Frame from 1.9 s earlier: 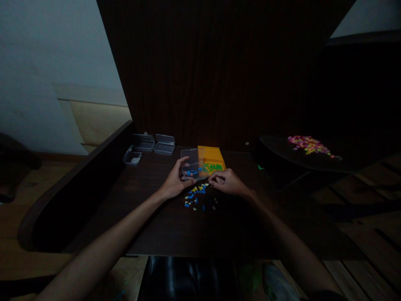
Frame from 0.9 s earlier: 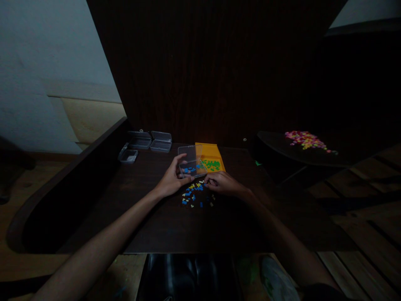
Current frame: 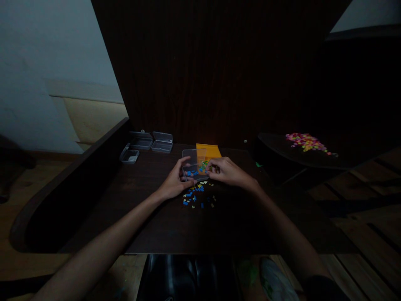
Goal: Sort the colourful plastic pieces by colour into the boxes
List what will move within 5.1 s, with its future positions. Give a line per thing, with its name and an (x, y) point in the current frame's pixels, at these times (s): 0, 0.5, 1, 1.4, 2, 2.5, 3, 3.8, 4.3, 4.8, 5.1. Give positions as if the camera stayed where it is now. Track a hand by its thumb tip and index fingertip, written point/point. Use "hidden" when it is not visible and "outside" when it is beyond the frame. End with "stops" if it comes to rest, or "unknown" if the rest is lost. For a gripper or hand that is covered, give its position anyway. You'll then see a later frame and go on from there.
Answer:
right hand: (210, 174)/(207, 173) (201, 173)/(200, 172) (201, 170)/(198, 171) (202, 171)/(198, 171) (201, 171)/(198, 172) (202, 172)/(197, 172) (201, 172)/(198, 172) (201, 171)/(198, 171) (202, 171)/(196, 171) (202, 171)/(197, 171) (206, 169)/(201, 170)

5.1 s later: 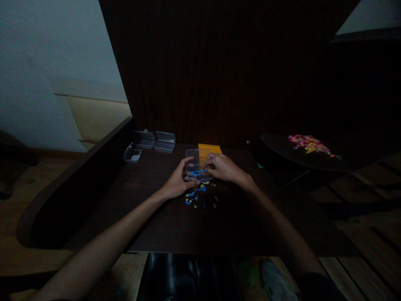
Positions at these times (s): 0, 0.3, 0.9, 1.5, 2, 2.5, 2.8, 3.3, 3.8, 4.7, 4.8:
right hand: (208, 169)/(203, 170) (209, 167)/(202, 166) (207, 188)/(205, 189) (206, 192)/(202, 191) (208, 193)/(206, 191) (210, 176)/(209, 175) (207, 178)/(207, 177) (209, 177)/(209, 174) (208, 188)/(207, 188) stops

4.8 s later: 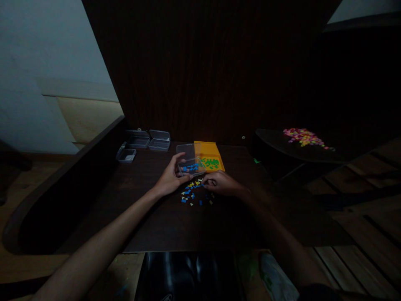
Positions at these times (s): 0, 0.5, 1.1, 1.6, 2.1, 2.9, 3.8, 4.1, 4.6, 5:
left hand: (193, 177)/(186, 155) (193, 178)/(185, 155) (194, 178)/(186, 156) (193, 178)/(187, 156) (194, 178)/(186, 156) (194, 178)/(187, 156) (196, 182)/(191, 159) (197, 183)/(192, 160) stops
right hand: (206, 188)/(203, 187) (210, 185)/(207, 186) (211, 183)/(207, 184) (207, 186)/(204, 187) (207, 187)/(204, 187) (207, 188)/(205, 187) (197, 175)/(195, 174) (194, 177)/(193, 176) (193, 176)/(190, 177) (200, 180)/(194, 181)

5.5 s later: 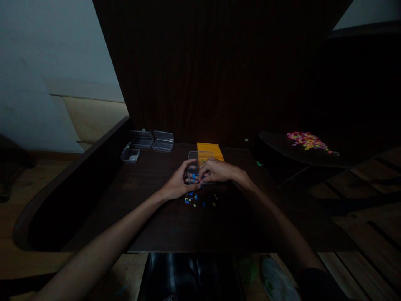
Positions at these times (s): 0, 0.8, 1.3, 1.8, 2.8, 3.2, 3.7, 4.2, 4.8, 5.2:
clear plastic box with hinged lid: (200, 168) (200, 167) (190, 160) (192, 160) (192, 161) (192, 160) (192, 161) (193, 161) (195, 164) (196, 166)
left hand: (201, 188)/(197, 162) (200, 186)/(196, 160) (196, 176)/(186, 154) (196, 177)/(187, 156) (196, 178)/(187, 156) (196, 178)/(188, 156) (196, 178)/(188, 156) (197, 178)/(188, 156) (198, 181)/(191, 158) (200, 184)/(193, 160)
right hand: (203, 183)/(198, 183) (202, 172)/(202, 173) (206, 187)/(204, 188) (208, 188)/(200, 190) (210, 188)/(206, 189) (207, 191)/(203, 190) (207, 188)/(205, 189) (207, 188)/(205, 188) (207, 173)/(204, 171) (199, 180)/(198, 178)

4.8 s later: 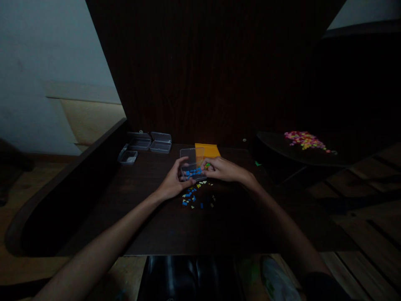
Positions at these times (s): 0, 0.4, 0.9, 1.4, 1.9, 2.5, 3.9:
clear plastic box with hinged lid: (192, 165) (194, 167) (194, 167) (188, 163) (185, 160) (187, 161) (189, 162)
left hand: (196, 182)/(189, 159) (197, 185)/(191, 162) (197, 184)/(191, 161) (193, 179)/(185, 157) (191, 176)/(182, 156) (192, 178)/(184, 157) (194, 179)/(185, 157)
right hand: (205, 174)/(202, 172) (197, 181)/(196, 179) (200, 177)/(196, 176) (203, 178)/(201, 178) (201, 194)/(201, 194) (198, 195)/(194, 194) (198, 194)/(195, 194)

